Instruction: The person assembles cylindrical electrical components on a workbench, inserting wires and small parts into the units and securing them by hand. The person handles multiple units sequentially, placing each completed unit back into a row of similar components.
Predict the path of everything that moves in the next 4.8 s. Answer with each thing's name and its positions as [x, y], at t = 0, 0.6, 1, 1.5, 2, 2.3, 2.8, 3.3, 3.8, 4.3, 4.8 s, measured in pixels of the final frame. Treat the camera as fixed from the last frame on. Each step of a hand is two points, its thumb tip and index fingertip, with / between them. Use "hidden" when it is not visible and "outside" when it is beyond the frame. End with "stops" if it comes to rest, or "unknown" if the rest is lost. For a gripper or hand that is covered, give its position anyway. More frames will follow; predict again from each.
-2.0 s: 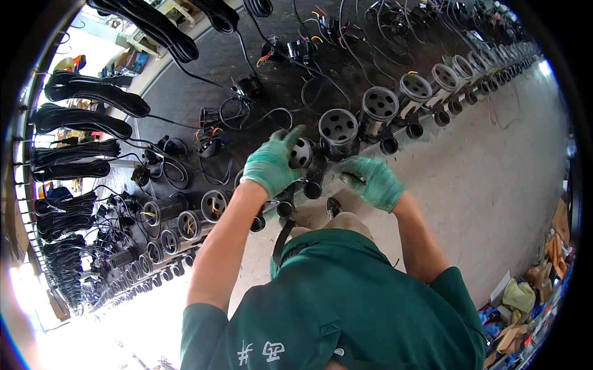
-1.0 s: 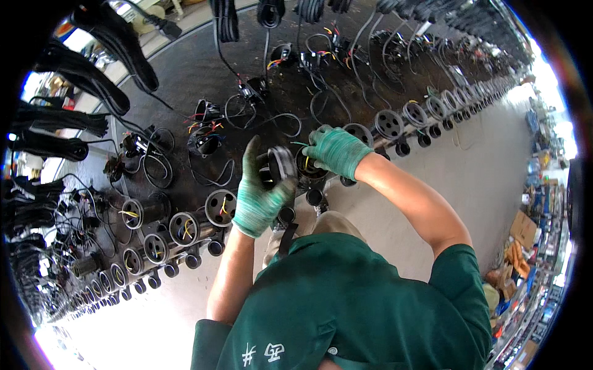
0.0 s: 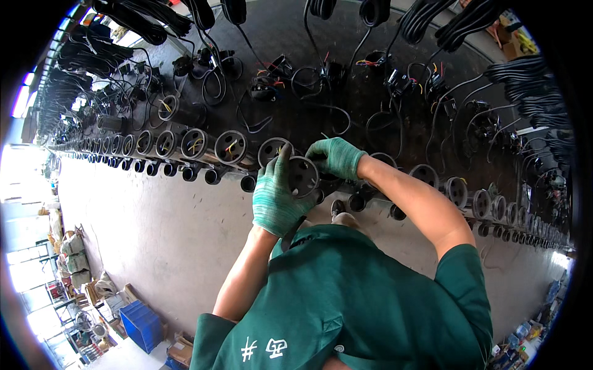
gray round end cap with holes: [300, 177] [304, 177] [313, 168] [326, 168] [324, 164] [322, 164] [321, 164] [323, 163] [327, 159] [331, 154] [338, 162]
left hand: [314, 195]/[287, 144] [319, 197]/[300, 146] [329, 183]/[305, 148] [337, 186]/[311, 143] [337, 186]/[308, 145] [336, 187]/[308, 145] [336, 187]/[307, 147] [340, 182]/[308, 143] [343, 180]/[311, 144] [348, 172]/[315, 144] [343, 180]/[331, 133]
right hand: [313, 167]/[308, 160] [315, 164]/[311, 160] [326, 158]/[321, 151] [325, 150]/[319, 146] [346, 162]/[325, 151] [336, 161]/[326, 152] [339, 159]/[332, 153] [339, 160]/[332, 155] [341, 153]/[332, 145] [347, 150]/[343, 142] [344, 152]/[342, 145]

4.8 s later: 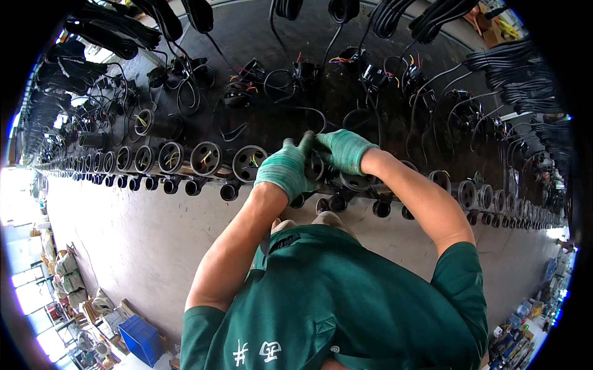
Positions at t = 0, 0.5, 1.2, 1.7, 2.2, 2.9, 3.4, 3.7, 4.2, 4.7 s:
gray round end cap with holes: [358, 177] [358, 177] [334, 138] [333, 161] [319, 176] [323, 195] [330, 179] [337, 180] [343, 174] [350, 171]
left hand: [320, 183]/[306, 136] [312, 189]/[306, 138] [343, 157]/[324, 109] [335, 178]/[313, 129] [316, 182]/[308, 149] [323, 198]/[303, 169] [340, 189]/[309, 159] [353, 188]/[319, 154] [361, 183]/[329, 161] [368, 187]/[334, 154]
right hand: [320, 154]/[318, 147] [387, 154]/[382, 140] [397, 183]/[398, 169] [357, 165]/[354, 155] [352, 170]/[341, 173] [339, 170]/[329, 167] [343, 171]/[332, 170] [344, 167]/[335, 163] [354, 160]/[342, 151] [353, 157]/[351, 150]

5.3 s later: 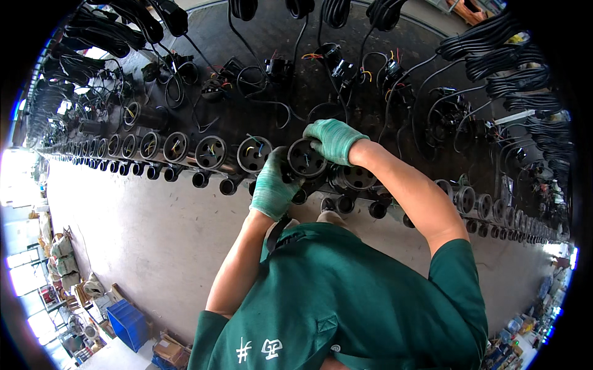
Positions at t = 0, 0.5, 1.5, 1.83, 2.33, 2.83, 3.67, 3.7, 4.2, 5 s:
gray round end cap with holes: [357, 175] [357, 175] [357, 175] [357, 175] [357, 175] [357, 175] [342, 146] [340, 149] [331, 172] [334, 176]
left hand: [302, 180]/[288, 152] [308, 185]/[311, 175] [300, 180]/[303, 173] [302, 182]/[302, 175] [315, 186]/[285, 146] [317, 185]/[289, 142] [351, 173]/[317, 117] [349, 171]/[307, 117] [337, 192]/[303, 139] [331, 179]/[322, 152]
right hand: [313, 144]/[308, 135] [323, 143]/[317, 137] [318, 143]/[311, 137] [314, 144]/[306, 137] [316, 148]/[311, 140] [319, 149]/[315, 135] [396, 177]/[381, 165] [393, 178]/[376, 166] [361, 172]/[353, 172] [366, 162]/[356, 158]

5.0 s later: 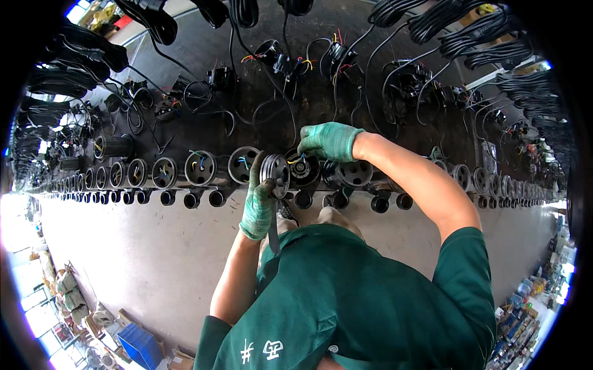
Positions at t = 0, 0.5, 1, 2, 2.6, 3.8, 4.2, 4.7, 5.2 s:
gray round end cap with holes: [274, 176] [279, 173] [299, 163] [308, 162] [310, 163] [299, 165] [305, 167] [335, 169] [335, 169]
gray round end cap with holes: [354, 170] [354, 170] [354, 170] [354, 170] [354, 170] [354, 170] [354, 170] [354, 170] [342, 151]
left hand: [272, 179]/[264, 152] [272, 175]/[259, 151] [305, 174]/[275, 137] [325, 174]/[286, 146] [287, 175]/[286, 159] [277, 168]/[278, 145] [311, 184]/[295, 141] [333, 186]/[321, 134] [346, 164]/[325, 124]
right hand: [314, 153]/[303, 151] [310, 154]/[304, 152] [310, 153]/[303, 150] [313, 157]/[307, 143] [319, 150]/[307, 142] [312, 153]/[306, 140] [314, 155]/[311, 143] [382, 156]/[376, 145] [393, 182]/[387, 172]

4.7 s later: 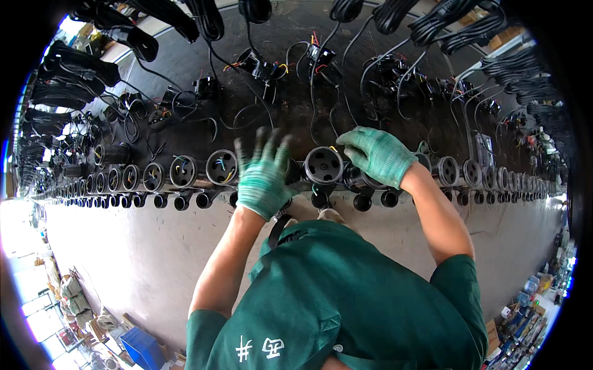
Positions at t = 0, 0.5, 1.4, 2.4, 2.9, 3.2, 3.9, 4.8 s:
gray round end cap with holes: [323, 166] [301, 148] [303, 150] [323, 161] stops
left hand: [305, 185]/[288, 134] [312, 161]/[290, 124] [297, 147]/[296, 126] [313, 177]/[320, 133] [314, 189]/[325, 141] [309, 191]/[324, 144] [315, 186]/[321, 141] [315, 187]/[320, 143]
right hand: [349, 151]/[343, 141] [365, 178]/[358, 168] [310, 179]/[312, 173] [311, 181]/[308, 171] [315, 183]/[312, 183] [317, 188]/[312, 185] [337, 173]/[343, 155] [315, 168]/[318, 144]

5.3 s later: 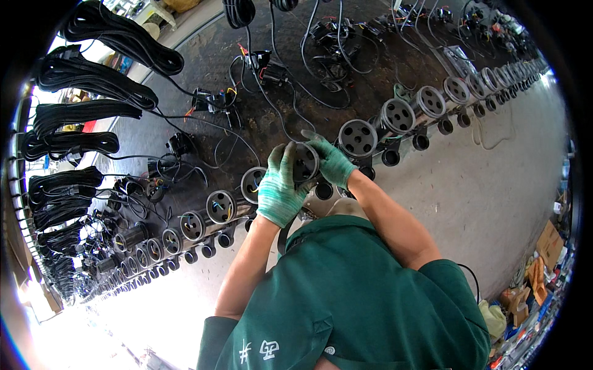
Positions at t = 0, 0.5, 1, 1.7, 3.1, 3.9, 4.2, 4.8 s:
gray round end cap with holes: [358, 138] [358, 138] [358, 138] [358, 138] [358, 138] [332, 128] [327, 130] [334, 132]
left hand: [312, 184]/[289, 142] [312, 184]/[292, 143] [309, 185]/[287, 143] [312, 183]/[293, 139] [348, 171]/[345, 110] [342, 141]/[296, 108] [339, 145]/[297, 108] [346, 145]/[313, 103]
right hand: [306, 165]/[296, 146] [306, 167]/[295, 146] [304, 160]/[300, 146] [315, 161]/[310, 144] [381, 163]/[378, 145] [366, 154]/[360, 142] [360, 154]/[353, 145] [362, 158]/[356, 149]

